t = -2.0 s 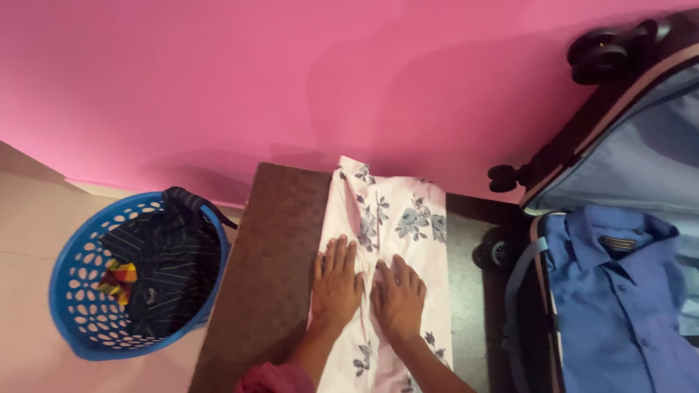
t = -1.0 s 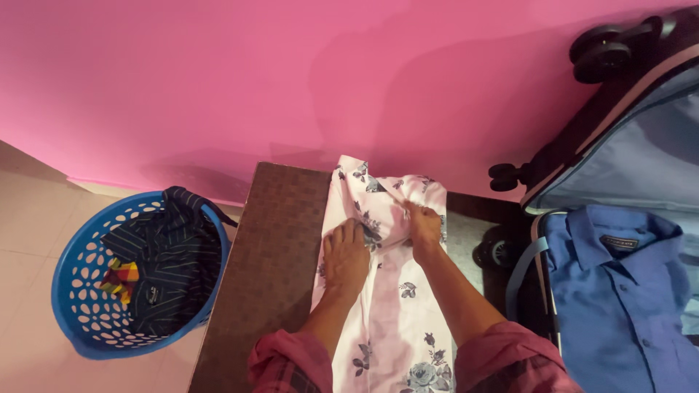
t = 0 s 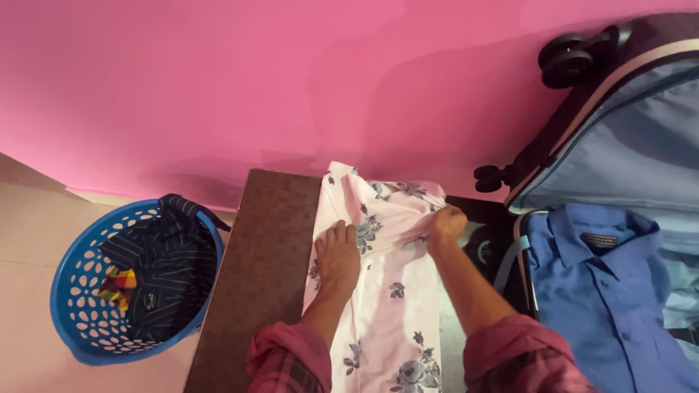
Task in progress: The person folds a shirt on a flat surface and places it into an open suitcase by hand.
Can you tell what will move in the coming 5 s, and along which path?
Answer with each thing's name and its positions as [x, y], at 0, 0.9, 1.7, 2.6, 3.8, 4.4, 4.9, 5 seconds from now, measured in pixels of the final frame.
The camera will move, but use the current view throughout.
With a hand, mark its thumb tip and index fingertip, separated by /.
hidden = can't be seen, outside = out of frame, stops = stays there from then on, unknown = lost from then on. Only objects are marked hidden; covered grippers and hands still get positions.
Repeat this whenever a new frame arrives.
left hand: [356, 251]/[350, 230] [352, 255]/[350, 229] [355, 254]/[352, 229] [423, 203]/[422, 204] [396, 217]/[390, 210] [349, 253]/[353, 256] [342, 270]/[339, 270] [344, 271]/[343, 276]
right hand: [445, 208]/[442, 204] [439, 213]/[439, 218] [476, 202]/[466, 207] [456, 202]/[444, 221] [492, 195]/[456, 184] [361, 299]/[371, 314] [375, 260]/[380, 272] [388, 249]/[397, 262]

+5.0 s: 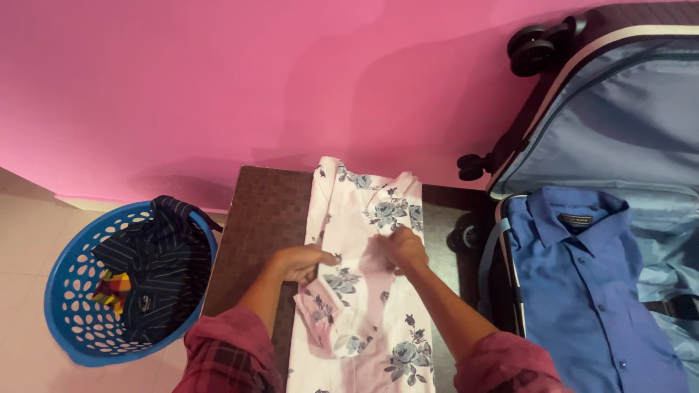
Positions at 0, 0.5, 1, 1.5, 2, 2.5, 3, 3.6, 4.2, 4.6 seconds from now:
white floral shirt: [364, 281] [367, 279] [369, 274] [367, 272] [372, 269] [372, 268] [369, 266] [368, 259] [365, 271] [366, 274]
left hand: [336, 260]/[336, 266] [342, 216]/[326, 212] [330, 209]/[322, 218] [346, 199]/[339, 210] [342, 194]/[331, 187] [354, 218]/[354, 202] [354, 197]/[354, 191] [361, 206]/[363, 191] [329, 207]/[335, 195] [331, 207]/[333, 191]
right hand: [376, 237]/[386, 250] [387, 233]/[387, 244] [404, 230]/[401, 248] [379, 235]/[390, 242] [395, 223]/[401, 231] [374, 240]/[380, 242] [383, 227]/[387, 227] [369, 231]/[369, 223] [342, 242]/[350, 230] [341, 247]/[343, 241]

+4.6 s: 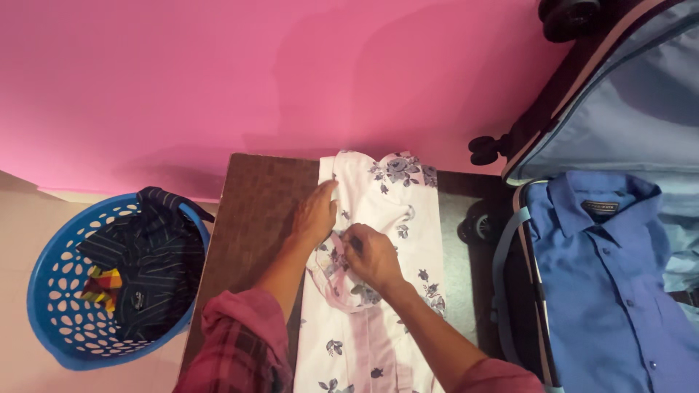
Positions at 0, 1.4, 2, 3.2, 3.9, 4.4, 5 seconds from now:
white floral shirt: [376, 275] [380, 280] [377, 281] [378, 283] [375, 282] [378, 291] [378, 297]
left hand: [334, 201]/[335, 182] [345, 220]/[333, 220] [351, 225]/[339, 227] [342, 237]/[347, 210] [335, 231]/[335, 202] [336, 262]/[336, 217] [325, 271]/[336, 218]
right hand: [347, 246]/[349, 239] [400, 228]/[403, 236] [404, 234]/[405, 245] [378, 252]/[400, 220] [390, 227]/[404, 227] [381, 237]/[385, 246] [369, 278]/[372, 289]

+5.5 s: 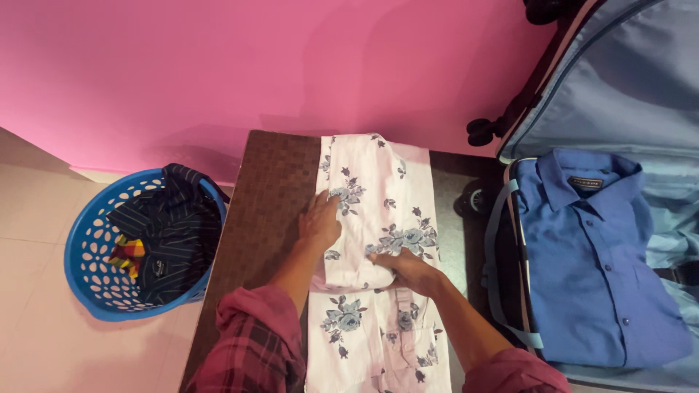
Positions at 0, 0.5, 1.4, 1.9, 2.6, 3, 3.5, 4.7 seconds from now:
white floral shirt: [377, 266] [378, 270] [376, 271] [375, 263] [373, 243] [373, 243] [371, 245] [367, 240]
left hand: [332, 221]/[335, 197] [339, 227]/[322, 221] [337, 232]/[327, 216] [346, 236]/[353, 210] [342, 203]/[352, 177] [345, 203]/[353, 176] [349, 209]/[345, 188] [362, 230]/[361, 201]
right hand: [371, 255]/[370, 262] [364, 267]/[354, 270] [374, 238]/[389, 222] [374, 243]/[397, 222] [365, 215]/[364, 218] [356, 231]/[364, 239] [358, 244]/[362, 252] [364, 241]/[385, 214]

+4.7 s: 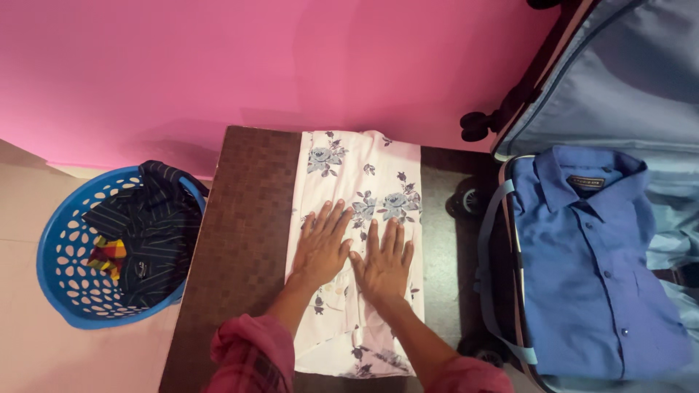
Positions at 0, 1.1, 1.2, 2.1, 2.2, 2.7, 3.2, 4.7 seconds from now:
white floral shirt: [356, 251] [360, 262] [358, 260] [354, 235] [355, 235] [353, 232] [357, 234] [359, 207]
left hand: [351, 241]/[349, 208] [328, 288]/[320, 257] [328, 286]/[320, 253] [310, 270]/[283, 264] [310, 273]/[289, 275] [299, 279]/[286, 287] [310, 275]/[302, 277] [301, 231]/[296, 234]
right hand: [353, 252]/[376, 221] [396, 301]/[409, 277] [394, 305]/[409, 275] [394, 289]/[422, 276] [395, 290]/[418, 281] [403, 280]/[411, 282] [413, 280]/[407, 276] [420, 247]/[411, 245]

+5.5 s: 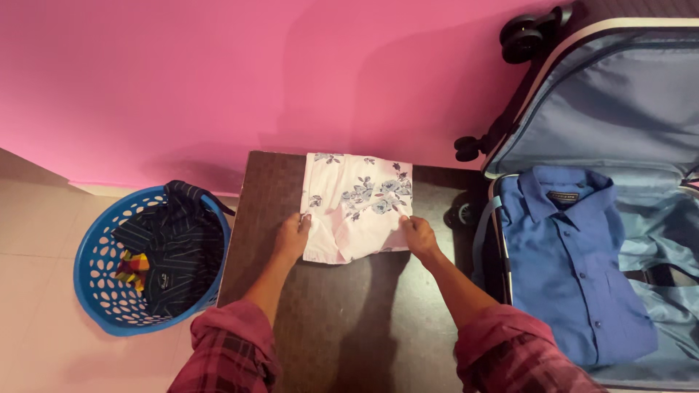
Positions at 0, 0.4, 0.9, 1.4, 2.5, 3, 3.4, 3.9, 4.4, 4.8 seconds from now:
white floral shirt: [357, 206] [356, 201] [358, 215] [362, 230] [361, 225] stops
left hand: [308, 215]/[302, 222] [306, 195]/[299, 207] [322, 238]/[308, 244] [327, 271]/[318, 271] [319, 242]/[316, 236] [315, 236]/[315, 235] [313, 237]/[314, 231] [309, 233]/[313, 231] [323, 215]/[314, 216] [324, 245]/[321, 236]
right hand: [404, 218]/[403, 228] [401, 221]/[412, 218] [399, 258]/[408, 251] [404, 283]/[409, 278] [352, 265]/[353, 257] [364, 258]/[367, 261] [369, 254]/[369, 258] [368, 254]/[369, 259] [380, 238]/[387, 235] [403, 254]/[418, 253]

